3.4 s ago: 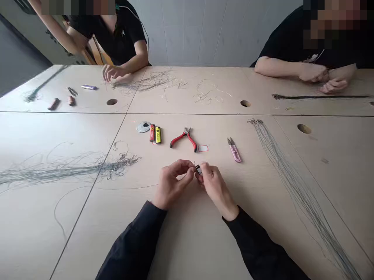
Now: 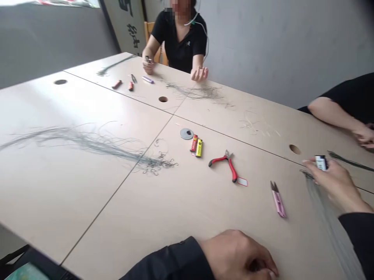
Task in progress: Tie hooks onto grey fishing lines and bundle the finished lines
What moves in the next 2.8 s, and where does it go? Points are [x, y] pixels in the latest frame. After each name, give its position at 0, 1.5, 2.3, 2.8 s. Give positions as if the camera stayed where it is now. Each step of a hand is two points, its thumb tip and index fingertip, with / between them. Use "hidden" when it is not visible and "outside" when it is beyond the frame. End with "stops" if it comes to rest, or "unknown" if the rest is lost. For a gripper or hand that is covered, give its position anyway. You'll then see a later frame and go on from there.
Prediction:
black and white lighter: [321, 163] [173, 167] [180, 161] [180, 163]
left hand: outside [273, 268]/[279, 269] [276, 273]/[291, 273] [266, 272]/[283, 276]
right hand: [301, 160]/[307, 163] [166, 171]/[170, 175] [169, 167]/[173, 165] [171, 171]/[172, 167]

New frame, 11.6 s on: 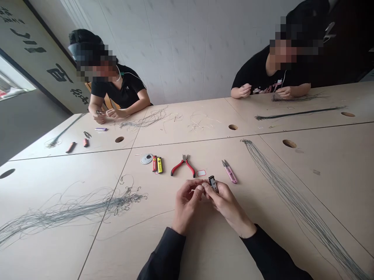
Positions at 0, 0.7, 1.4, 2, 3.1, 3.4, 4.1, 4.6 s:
left hand: [202, 186]/[205, 183] [199, 184]/[200, 188] [201, 187]/[202, 188] [201, 186]/[200, 189] [204, 188]/[204, 189] [204, 187]/[204, 190] [207, 187]/[206, 192] [208, 190]/[205, 193]

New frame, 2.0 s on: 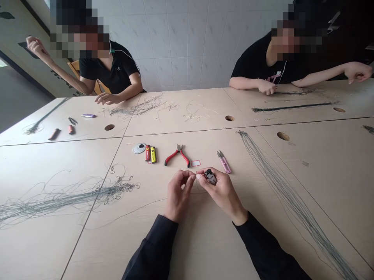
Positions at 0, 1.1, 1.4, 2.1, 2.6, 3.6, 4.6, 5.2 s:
black and white lighter: [210, 177] [207, 179] [208, 178] [213, 176] [211, 176] [204, 181] stops
left hand: [194, 175]/[193, 178] [197, 177]/[197, 178] [198, 176]/[198, 179] [200, 176]/[199, 181] [202, 179]/[198, 182] [197, 176]/[198, 178] [200, 178]/[200, 180] [200, 178]/[200, 181]
right hand: [198, 176]/[197, 176] [198, 178]/[199, 180] [198, 177]/[198, 178] [200, 175]/[201, 179] [200, 175]/[199, 179] [203, 168]/[206, 187] [203, 171]/[209, 187] [203, 173]/[209, 187]

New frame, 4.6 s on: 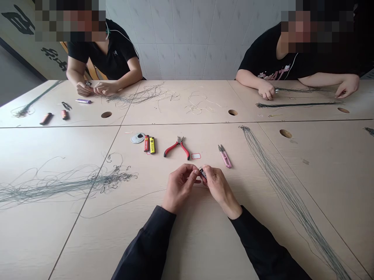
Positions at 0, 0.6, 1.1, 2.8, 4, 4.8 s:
black and white lighter: [203, 176] [204, 176] [221, 163] [346, 97] [170, 144] [140, 173]
left hand: [200, 170]/[200, 173] [201, 171]/[200, 174] [193, 164]/[193, 167] [206, 186]/[210, 188] [209, 195]/[216, 191] unknown
right hand: [204, 164]/[208, 180] [203, 166]/[208, 180] [227, 151]/[214, 159] [322, 98]/[320, 106] [163, 148]/[166, 146] [135, 176]/[137, 177]

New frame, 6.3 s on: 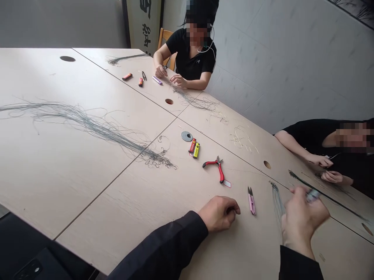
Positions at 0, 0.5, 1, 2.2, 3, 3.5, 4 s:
black and white lighter: [218, 179] [249, 204] [251, 208] [247, 204] [238, 204] stops
grey fishing line with hook: [189, 162] [235, 174] [243, 175] [240, 175] [244, 175] stops
left hand: [231, 216]/[241, 218] [230, 191]/[237, 187] [232, 199]/[233, 201] [233, 192]/[229, 194] [241, 198]/[238, 201] stops

